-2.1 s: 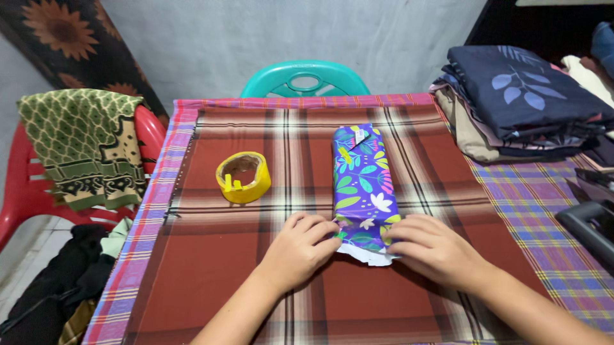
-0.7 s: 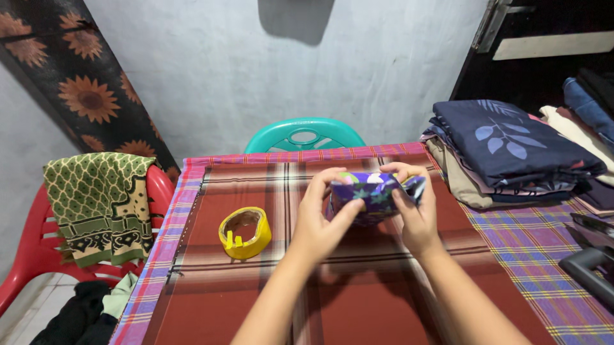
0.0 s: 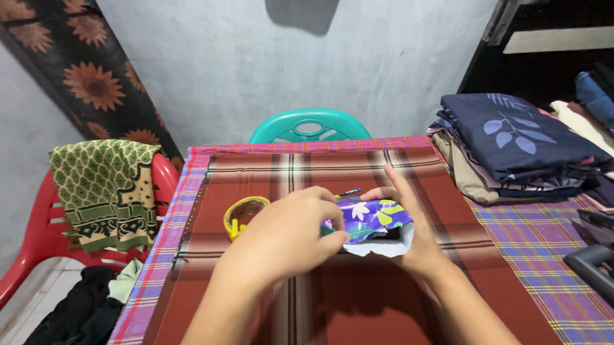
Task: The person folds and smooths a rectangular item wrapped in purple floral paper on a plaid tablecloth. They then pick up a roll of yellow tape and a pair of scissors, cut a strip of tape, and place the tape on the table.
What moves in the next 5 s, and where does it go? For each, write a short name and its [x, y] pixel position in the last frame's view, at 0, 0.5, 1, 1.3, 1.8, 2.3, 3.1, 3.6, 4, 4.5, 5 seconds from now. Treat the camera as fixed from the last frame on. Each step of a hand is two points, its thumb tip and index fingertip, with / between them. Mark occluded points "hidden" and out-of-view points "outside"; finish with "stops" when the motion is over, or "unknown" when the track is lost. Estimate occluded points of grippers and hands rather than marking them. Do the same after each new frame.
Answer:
package wrapped in purple floral paper: [370, 220] [383, 226] [401, 220] [413, 307] [403, 300] [408, 306] [408, 308] [415, 308] [413, 308] [415, 309] [416, 300]
left hand: [344, 238]/[339, 229] [358, 223]/[361, 212] [345, 187]/[336, 184] [322, 278]/[318, 274] [343, 295]/[310, 259] [346, 305]/[311, 260] [337, 305]/[331, 307] [342, 302]/[335, 303] [343, 299]/[337, 299] [344, 300]/[338, 299] [341, 296]/[331, 282]
right hand: [360, 248]/[388, 168] [358, 248]/[382, 174] [407, 247]/[364, 155] [369, 295]/[347, 249] [448, 299]/[464, 267] [488, 316]/[496, 293] [493, 314]/[481, 310] [499, 309]/[489, 313] [498, 314]/[488, 317] [500, 311]/[491, 321] [491, 293]/[526, 266]

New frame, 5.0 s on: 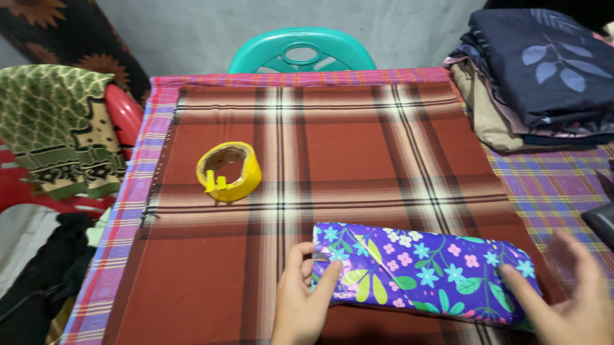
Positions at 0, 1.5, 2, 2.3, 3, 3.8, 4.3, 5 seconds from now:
package wrapped in purple floral paper: [423, 272] [407, 250] [406, 254] [404, 253] [402, 248] [409, 251] [415, 258] [409, 259]
left hand: [337, 266]/[326, 249] [320, 267]/[306, 276] [320, 237]/[324, 220] [317, 233]/[327, 219] [320, 226]/[320, 221] [320, 258]/[305, 261] [321, 267]/[303, 233] [328, 271]/[317, 259]
right hand: [510, 266]/[558, 237] [344, 312]/[327, 265] [346, 319]/[328, 271] [348, 306]/[328, 248] [343, 302]/[328, 263] [338, 307]/[331, 270] [337, 312]/[328, 267] [339, 308]/[317, 234]

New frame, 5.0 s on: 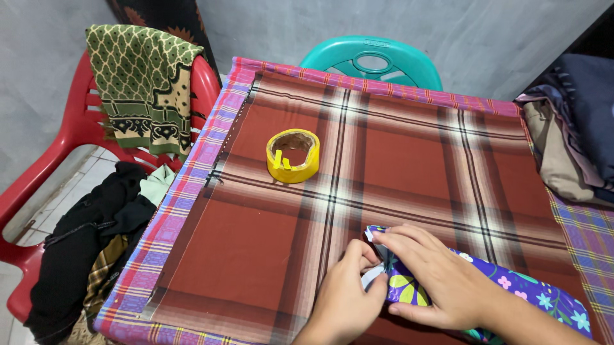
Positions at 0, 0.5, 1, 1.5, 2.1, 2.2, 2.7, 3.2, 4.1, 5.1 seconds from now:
package wrapped in purple floral paper: [477, 282] [476, 287] [477, 288] [476, 288] [481, 290] [478, 290] [479, 290] [479, 292] [477, 292] [481, 296]
left hand: [384, 274]/[374, 259] [372, 271]/[378, 259] [380, 280]/[386, 260] [368, 311]/[367, 274] [369, 304]/[365, 298] [367, 308]/[361, 301] [369, 297]/[376, 289] [374, 306]/[379, 294] [369, 302]/[371, 297] [385, 280]/[376, 279]
right hand: [391, 312]/[383, 235] [427, 257]/[413, 232] [409, 278]/[387, 256] [400, 282]/[385, 264] [401, 285]/[384, 268] [399, 286]/[385, 269] [396, 287]/[385, 271] [398, 304]/[391, 287] [389, 317]/[394, 302] [393, 321]/[388, 305]

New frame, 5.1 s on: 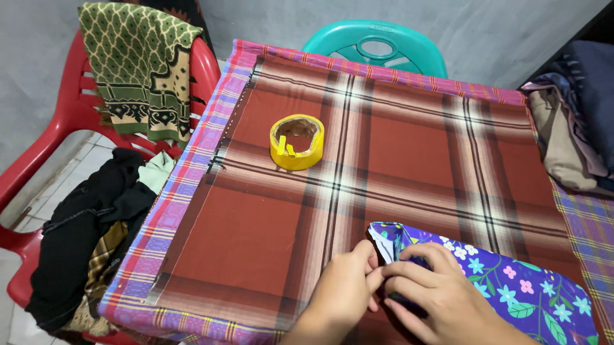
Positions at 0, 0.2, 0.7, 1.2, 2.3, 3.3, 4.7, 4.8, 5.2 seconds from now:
package wrapped in purple floral paper: [482, 284] [483, 287] [490, 293] [490, 291] [488, 296] [506, 304] [494, 286] stops
left hand: [387, 268]/[377, 267] [364, 240]/[361, 208] [381, 246]/[384, 222] [389, 254]/[390, 249] [432, 321]/[390, 247] [396, 280]/[399, 252] [423, 297]/[388, 249] [404, 295]/[384, 268] [401, 290]/[403, 287]
right hand: [394, 308]/[389, 291] [389, 306]/[390, 291] [389, 305]/[390, 291] [389, 304]/[391, 288] [508, 240]/[478, 206] [426, 307]/[434, 253] [427, 279]/[431, 237] [428, 281]/[431, 239] [448, 273]/[422, 239]

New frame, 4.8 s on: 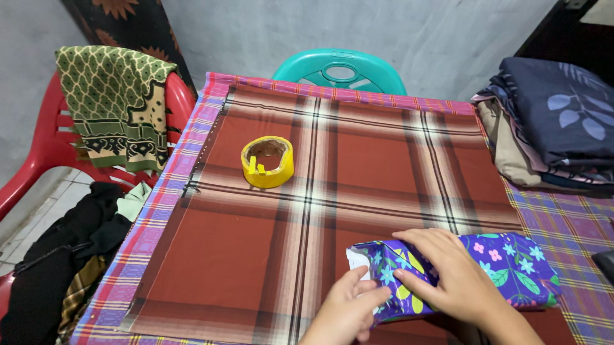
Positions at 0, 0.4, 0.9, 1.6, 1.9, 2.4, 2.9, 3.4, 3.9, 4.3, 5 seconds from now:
package wrapped in purple floral paper: [459, 273] [456, 272] [464, 268] [458, 263] [459, 266] [461, 265] [459, 264] [460, 265] [465, 261] [460, 259] [468, 268]
left hand: [382, 293]/[365, 272] [378, 288]/[381, 286] [369, 274]/[373, 245] [352, 260]/[362, 249] [359, 264]/[356, 255] [373, 261]/[373, 266] [367, 260]/[380, 258] [340, 246]/[339, 220] [372, 273]/[378, 263] [371, 279]/[380, 269] [367, 288]/[387, 247]
right hand: [399, 275]/[398, 236] [416, 266]/[391, 236] [414, 257]/[399, 233] [413, 261]/[393, 227] [410, 263]/[392, 231] [411, 266]/[390, 232] [410, 266]/[388, 232] [411, 268]/[390, 233] [401, 264]/[390, 232] [401, 261]/[386, 231] [502, 228]/[485, 213]

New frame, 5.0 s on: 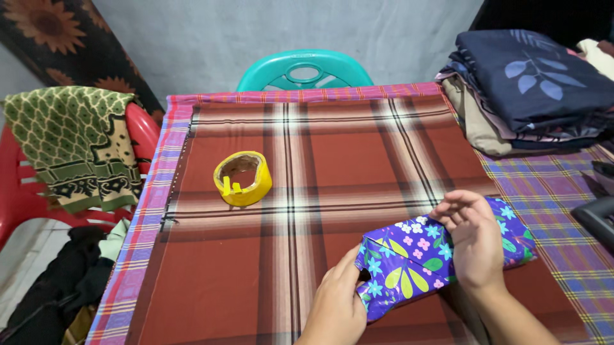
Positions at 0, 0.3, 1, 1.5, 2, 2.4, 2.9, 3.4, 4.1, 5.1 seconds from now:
package wrapped in purple floral paper: [444, 254] [444, 253] [391, 224] [393, 226] [380, 225] [381, 225] [363, 236] [378, 241] [394, 233] [397, 226]
left hand: [350, 292]/[363, 247] [350, 282]/[366, 255] [393, 288]/[367, 249] [395, 301]/[380, 226] [378, 292]/[375, 226] [397, 299]/[358, 223] [327, 303]/[319, 250] [328, 301]/[315, 247] [316, 255]/[320, 249] [356, 268]/[371, 232]
right hand: [470, 208]/[453, 195] [461, 207]/[439, 198] [397, 149]/[386, 162] [446, 242]/[424, 213] [421, 289]/[408, 235] [420, 269]/[407, 234] [379, 254]/[371, 218] [347, 219]/[350, 208] [369, 207]/[374, 203] [361, 212]/[358, 203]

